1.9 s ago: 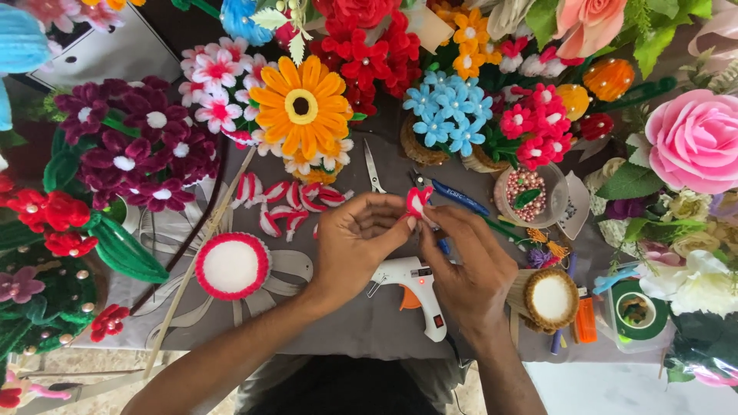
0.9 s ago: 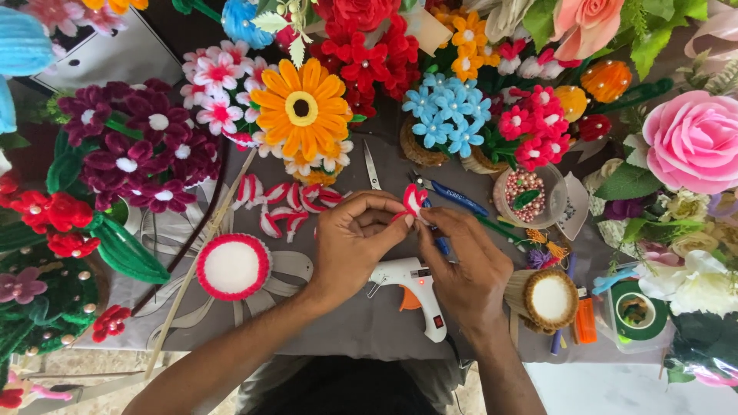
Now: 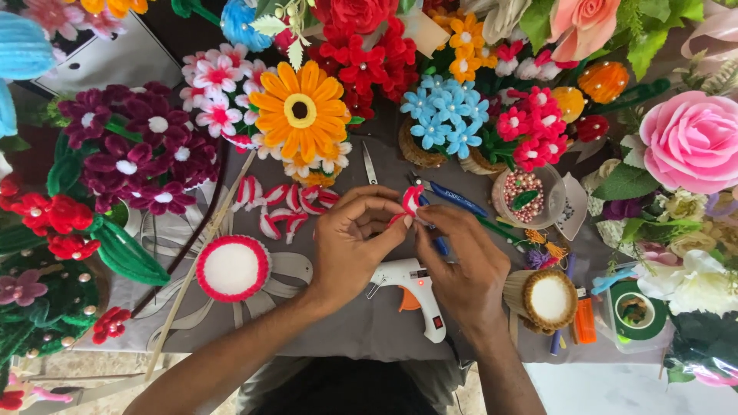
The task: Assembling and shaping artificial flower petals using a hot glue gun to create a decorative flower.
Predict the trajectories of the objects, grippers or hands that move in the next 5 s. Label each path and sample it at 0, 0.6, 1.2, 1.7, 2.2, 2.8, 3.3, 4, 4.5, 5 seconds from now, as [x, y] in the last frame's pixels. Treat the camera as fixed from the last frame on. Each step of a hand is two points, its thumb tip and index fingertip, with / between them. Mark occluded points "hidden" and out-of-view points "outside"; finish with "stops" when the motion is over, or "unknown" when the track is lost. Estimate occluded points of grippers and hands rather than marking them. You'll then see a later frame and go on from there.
red and white pipe-cleaner flower: [412, 205] [410, 206] [405, 198] [415, 210] [432, 237] [437, 242] [437, 238] [427, 219] stops
left hand: [411, 217]/[404, 208] [410, 220]/[403, 208] [401, 211]/[394, 203] [407, 218]/[407, 216] [424, 247]/[425, 248] [426, 248]/[429, 251] [422, 247]/[424, 251] [420, 231]/[416, 227] [419, 229]/[423, 230] [420, 229]/[424, 230]
right hand: [419, 223]/[419, 211] [419, 223]/[421, 211] [472, 217]/[466, 216] [465, 215]/[461, 212] [442, 198]/[434, 186] [431, 202]/[431, 199] [446, 200]/[444, 204] [462, 221]/[472, 225] [456, 228]/[459, 229] [426, 236]/[427, 216]

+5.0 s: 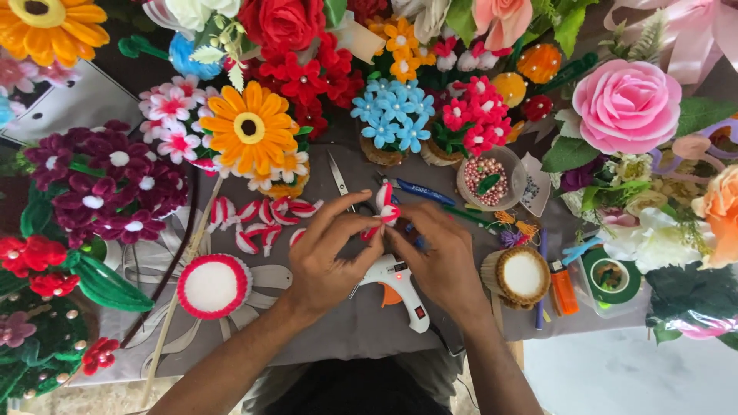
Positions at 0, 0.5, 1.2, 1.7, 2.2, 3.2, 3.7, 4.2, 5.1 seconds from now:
red and white pipe-cleaner flower: [384, 212] [385, 205] [391, 215] [384, 211] [372, 202] [387, 218] [394, 227] [383, 212] [379, 207]
left hand: [378, 222]/[380, 222] [388, 229]/[379, 215] [389, 239]/[395, 233] [384, 233]/[387, 224] [370, 219]/[376, 210] [383, 231]/[383, 215] [389, 237]/[392, 225] [381, 228]/[380, 211] [385, 229]/[380, 211]
right hand: [388, 228]/[385, 209] [390, 222]/[386, 215] [397, 233]/[376, 238] [391, 233]/[373, 231] [396, 237]/[391, 228] [428, 210]/[427, 188] [404, 221]/[403, 212] [460, 186]/[448, 192] [386, 221]/[391, 208]

